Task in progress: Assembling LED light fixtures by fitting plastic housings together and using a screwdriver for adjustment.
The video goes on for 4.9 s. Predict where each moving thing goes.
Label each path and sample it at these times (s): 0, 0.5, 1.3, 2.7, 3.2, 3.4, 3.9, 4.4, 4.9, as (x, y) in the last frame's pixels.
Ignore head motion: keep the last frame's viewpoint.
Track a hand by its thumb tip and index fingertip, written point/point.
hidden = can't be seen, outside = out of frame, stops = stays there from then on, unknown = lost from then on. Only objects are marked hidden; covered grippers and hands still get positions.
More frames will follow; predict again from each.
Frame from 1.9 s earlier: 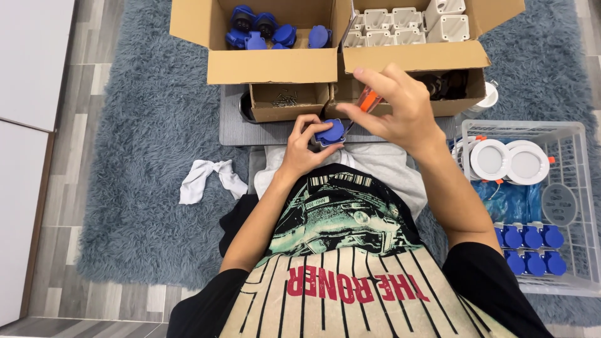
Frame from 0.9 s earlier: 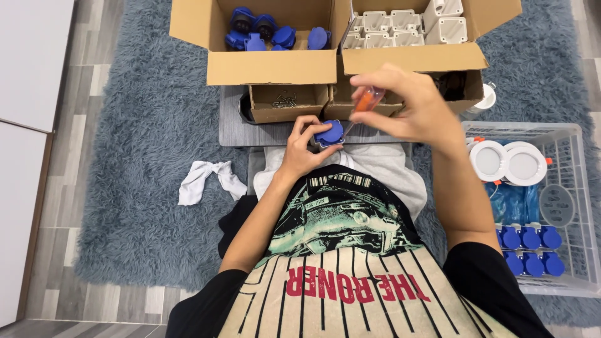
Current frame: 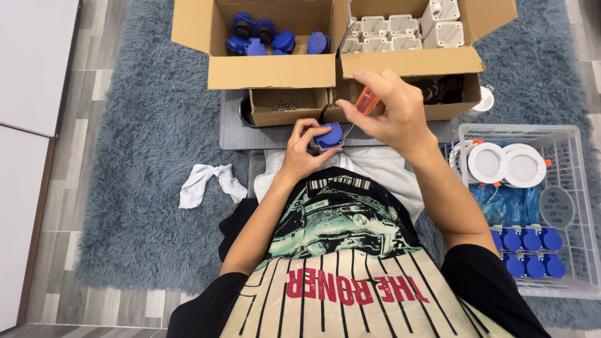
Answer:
orange-handled screwdriver: (361, 111) (358, 108) (346, 94) (351, 88) (374, 82) (375, 82) (385, 83) (384, 84) (380, 90)
left hand: (338, 149)/(329, 130) (337, 149)/(328, 129) (333, 152)/(324, 130) (341, 148)/(321, 125) (300, 107)/(296, 89) (299, 104)/(299, 92) (292, 103)/(287, 98) stops
right hand: (344, 99)/(358, 72) (347, 111)/(353, 76) (354, 91)/(379, 61) (355, 83)/(381, 64) (406, 72)/(435, 57) (409, 73)/(438, 57) (426, 72)/(453, 58) (422, 80)/(450, 66) (412, 90)/(447, 74)

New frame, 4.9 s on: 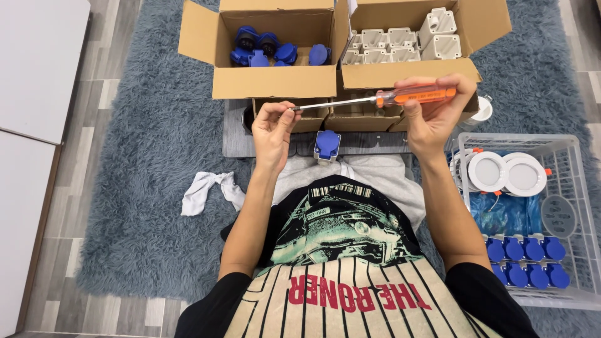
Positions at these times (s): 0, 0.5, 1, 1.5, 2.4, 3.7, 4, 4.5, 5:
orange-handled screwdriver: (378, 99) (404, 105) (372, 117) (357, 115) (352, 116) (347, 118) stops
small metal screw: (295, 109) (342, 138) (336, 149) (335, 152) (335, 150) hidden hidden hidden hidden
left hand: (289, 110)/(285, 108) (329, 158)/(322, 130) (333, 161)/(334, 135) (340, 163)/(331, 140) (339, 162)/(329, 142) (341, 159)/(332, 138) stops
right hand: (409, 99)/(443, 83) (434, 84)/(498, 53) (378, 108)/(400, 73) (350, 117)/(361, 74) (337, 112)/(349, 77) (337, 121)/(336, 89) (331, 120)/(331, 87) (335, 121)/(332, 89) (340, 129)/(331, 100)

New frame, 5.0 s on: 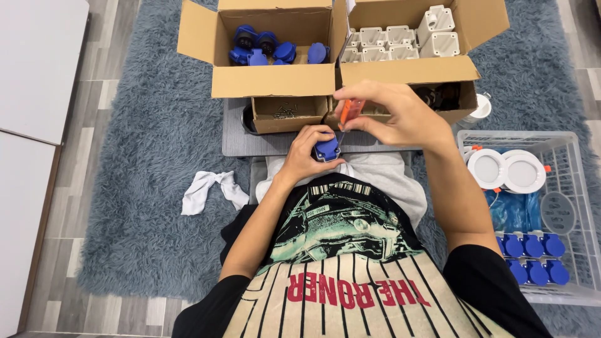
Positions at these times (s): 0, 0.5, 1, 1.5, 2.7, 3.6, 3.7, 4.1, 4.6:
orange-handled screwdriver: (347, 119) (350, 118) (349, 119) (348, 116) (352, 116) (356, 113) (359, 113) (337, 176) (343, 188)
right hand: (341, 127)/(333, 98) (354, 116)/(337, 79) (335, 110)/(339, 83) (335, 118)/(336, 84) (351, 117)/(347, 80) (337, 106)/(354, 72) (343, 109)/(360, 75) (353, 170)/(329, 160) (316, 202)/(301, 198)

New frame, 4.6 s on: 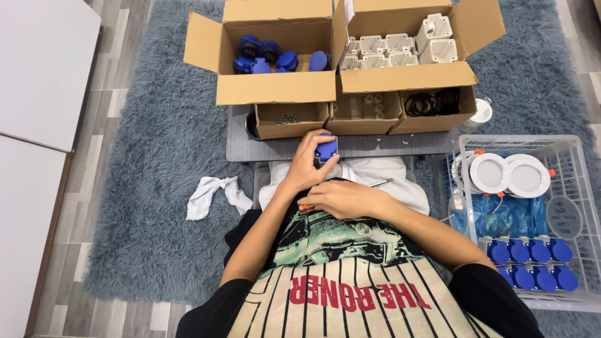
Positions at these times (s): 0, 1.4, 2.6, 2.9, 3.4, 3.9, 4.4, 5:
white socket housing with blue cap: (326, 150) (347, 171) (352, 168) (346, 174) (351, 172) (348, 173) (347, 167) (345, 169)
orange-handled screwdriver: (344, 194) hidden (331, 196) stops
left hand: (338, 158)/(334, 138) (352, 187)/(351, 155) (345, 186)/(345, 153) (334, 165)/(348, 157) (349, 192)/(347, 156) (343, 179)/(346, 150) (348, 191)/(346, 155) (340, 175)/(340, 148)
right hand: (317, 208)/(302, 204) (341, 182)/(353, 146) (354, 178)/(360, 144) (348, 188)/(348, 159) (355, 176)/(358, 146) (351, 187)/(354, 158) (358, 174)/(356, 148) (348, 191)/(357, 146)

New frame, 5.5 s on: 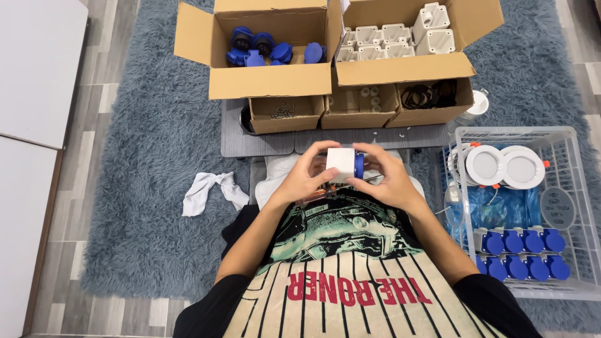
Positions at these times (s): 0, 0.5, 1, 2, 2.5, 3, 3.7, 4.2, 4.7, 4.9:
white socket housing with blue cap: (345, 164) (345, 161) (347, 163) (340, 165) (342, 168) (340, 165) (336, 162) (336, 163) (336, 163) (329, 164)
left hand: (339, 172)/(338, 145) (345, 182)/(340, 148) (340, 174)/(337, 141) (335, 192)/(332, 151) (340, 192)/(334, 151) (340, 190)/(332, 148) (327, 180)/(327, 148) (319, 165)/(324, 147) (324, 175)/(322, 152) (325, 182)/(318, 162)
right hand: (348, 181)/(353, 144) (354, 169)/(353, 138) (349, 179)/(351, 145) (463, 270)/(490, 286) unknown

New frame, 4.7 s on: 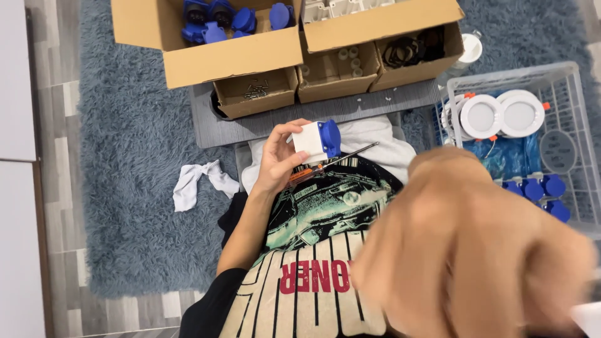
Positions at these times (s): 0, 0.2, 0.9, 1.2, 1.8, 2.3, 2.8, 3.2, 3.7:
white socket housing with blue cap: (316, 141) (309, 144) (314, 145) (307, 146) (306, 145) (304, 146) (308, 147) (335, 145) (480, 154)
left hand: (306, 156)/(300, 131) (307, 163)/(296, 143) (316, 169)/(308, 156) (297, 150)/(295, 116) (309, 160)/(299, 127) (307, 160)/(298, 124) (294, 162)/(293, 129) (326, 168)/(316, 139) (316, 159)/(316, 132)

